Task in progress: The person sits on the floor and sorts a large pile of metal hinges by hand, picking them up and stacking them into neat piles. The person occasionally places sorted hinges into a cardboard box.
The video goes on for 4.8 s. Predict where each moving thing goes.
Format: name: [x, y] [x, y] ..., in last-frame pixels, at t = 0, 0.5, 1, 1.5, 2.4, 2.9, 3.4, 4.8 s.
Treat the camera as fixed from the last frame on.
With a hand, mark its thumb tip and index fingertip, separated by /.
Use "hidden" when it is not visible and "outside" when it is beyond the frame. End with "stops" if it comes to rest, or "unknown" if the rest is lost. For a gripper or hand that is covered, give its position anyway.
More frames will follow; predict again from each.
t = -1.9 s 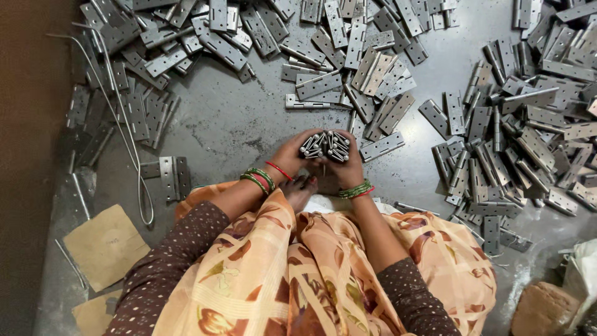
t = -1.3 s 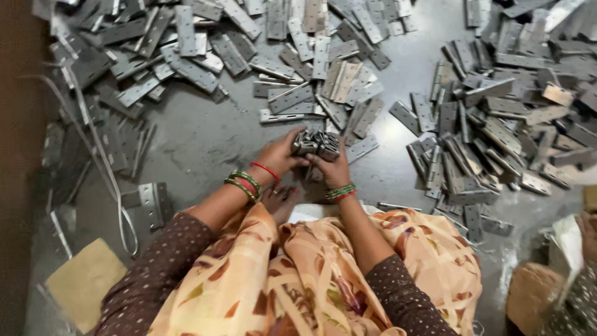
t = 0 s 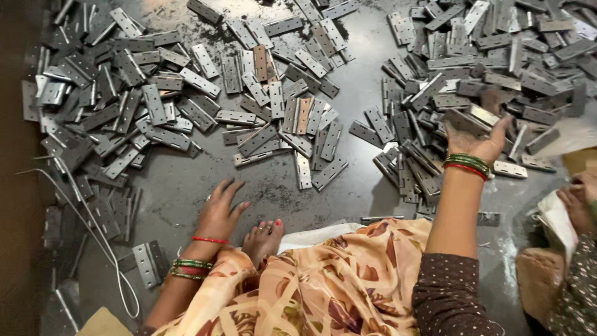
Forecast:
bunch of steel hinges: [474, 122] [460, 138] stops
bunch of steel hinges: [302, 116] [302, 116] [321, 146] [365, 141] [362, 146] [357, 149] [340, 148] [320, 165]
left hand: [246, 205]/[239, 183] [289, 138]/[274, 135] [301, 154]/[297, 155] [318, 127]/[301, 108] [318, 121]/[312, 110] [308, 133]/[311, 132] [318, 172]/[317, 156] [314, 199]/[298, 177]
right hand: [509, 121]/[488, 104] [353, 141]/[347, 139] [331, 147]/[314, 145] [364, 135]/[361, 137] [351, 141]/[354, 137] [349, 144]/[352, 137] [339, 154]/[328, 146] [317, 173]/[314, 160]

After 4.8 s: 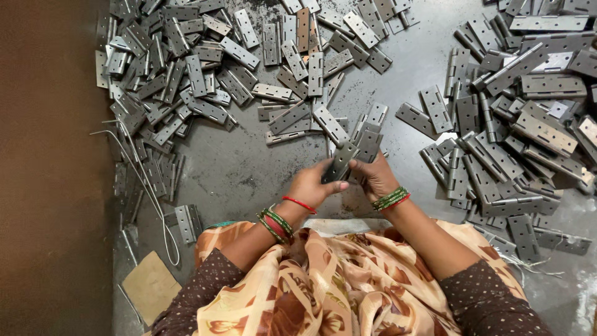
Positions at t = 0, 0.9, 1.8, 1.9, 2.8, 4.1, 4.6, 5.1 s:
bunch of steel hinges: [355, 152] [403, 143] [402, 141] [403, 141] [393, 131] [344, 150] [469, 144] [596, 107]
left hand: [346, 186]/[333, 160] [328, 129]/[340, 123] [327, 128]/[331, 115] [328, 130]/[333, 115] [373, 146]/[357, 121] [330, 161]/[324, 127] [455, 126]/[486, 80] [288, 104]/[286, 89]
right hand: [351, 160]/[351, 143] [400, 129]/[401, 125] [390, 136]/[400, 123] [392, 136]/[400, 124] [388, 135]/[399, 126] [338, 164]/[354, 136] [454, 118]/[430, 112] outside/[565, 107]

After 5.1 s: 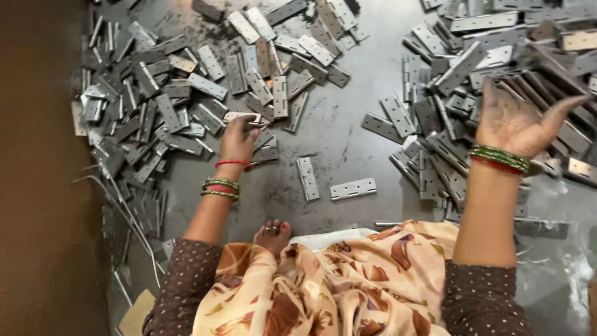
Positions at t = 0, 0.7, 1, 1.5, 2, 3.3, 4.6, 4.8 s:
bunch of steel hinges: [536, 93] [536, 117] [536, 117] [536, 117] [536, 117] hidden hidden hidden
bunch of steel hinges: [289, 93] [285, 97] [293, 108] [312, 144] [315, 144] [314, 162] stops
left hand: [258, 129]/[254, 115] [289, 119]/[281, 88] [287, 131]/[299, 109] [297, 141]/[284, 120] [313, 160]/[311, 131] [322, 176]/[309, 141] [297, 157]/[294, 151] [287, 152]/[285, 146]
right hand: [574, 101]/[520, 94] [409, 115]/[388, 108] [376, 131]/[367, 126] [335, 162]/[333, 164] [334, 164]/[333, 164] [333, 172]/[332, 162] [335, 167]/[331, 159] [336, 166]/[332, 158]

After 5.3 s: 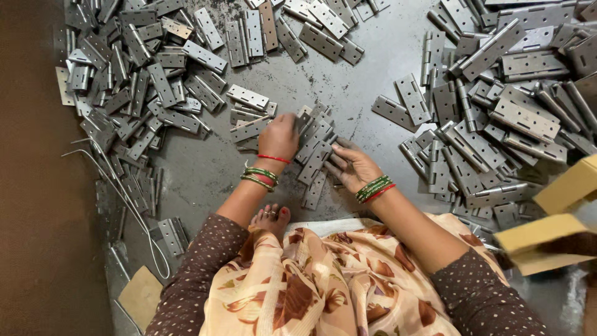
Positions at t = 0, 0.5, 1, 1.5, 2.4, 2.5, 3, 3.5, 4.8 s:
bunch of steel hinges: [314, 142] [314, 141] [320, 143] [313, 150] [332, 180] [340, 187] [338, 178] [502, 117] hidden
bunch of steel hinges: hidden hidden hidden hidden hidden hidden [381, 167] [381, 167] [363, 184]
left hand: [293, 126]/[294, 119] [308, 136]/[289, 112] [324, 149]/[305, 125] [321, 168]/[297, 134] [329, 191]/[329, 170] [328, 192]/[333, 169] [326, 184]/[332, 159] [501, 102]/[503, 88] [312, 194]/[302, 169]
right hand: [334, 147]/[331, 137] [335, 151]/[334, 138] [327, 163]/[334, 137] [328, 169]/[335, 137] [351, 189]/[335, 172] [353, 188]/[338, 169] [356, 179]/[343, 159] [483, 120]/[499, 103] [370, 192]/[361, 179]

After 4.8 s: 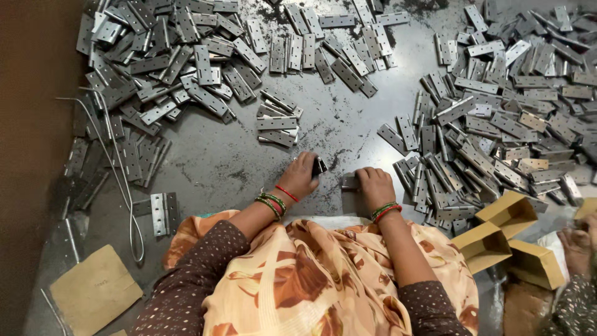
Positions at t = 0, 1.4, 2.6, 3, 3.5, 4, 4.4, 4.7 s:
steel hinge: [318, 167] [340, 166] hidden hidden hidden hidden hidden hidden
small stack of steel hinges: [277, 131] [277, 131] [289, 142] [281, 149] [291, 144] [292, 152] stops
left hand: [315, 179]/[315, 155] [335, 178]/[336, 152] [284, 144]/[282, 131] [285, 158]/[283, 157] [284, 148]/[287, 140] [281, 154]/[285, 141] [284, 151]/[286, 144] [288, 158]/[289, 143]
right hand: [362, 185]/[357, 173] [359, 173]/[357, 167] [371, 163]/[358, 163] stops

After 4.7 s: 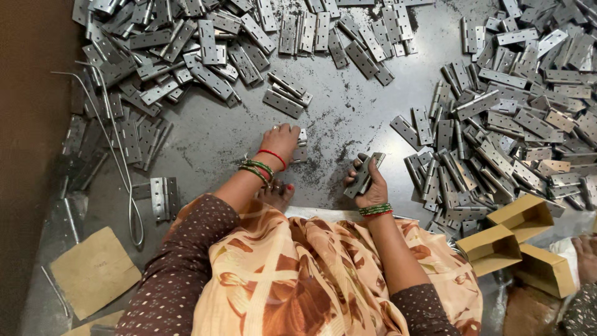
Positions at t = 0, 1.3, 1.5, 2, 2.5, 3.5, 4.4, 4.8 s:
bunch of steel hinges: [364, 175] [361, 171] [362, 171] [355, 174] [359, 171] [356, 172] [358, 165] [356, 167]
small stack of steel hinges: [297, 145] [298, 153] [291, 143] [301, 133] hidden hidden hidden hidden
small stack of steel hinges: [286, 95] [286, 95] [286, 95] [286, 95] [283, 102] [289, 122] [267, 120] [271, 127]
left hand: [291, 147]/[293, 131] [293, 157]/[295, 148] [293, 150]/[283, 134] [308, 145]/[292, 128] [270, 88]/[288, 77] [276, 131]/[279, 114] [268, 123]/[260, 112] [270, 130]/[262, 116]
right hand: [376, 158]/[361, 155] [372, 156]/[360, 154] [372, 155]/[360, 153] [363, 158]/[350, 154] stops

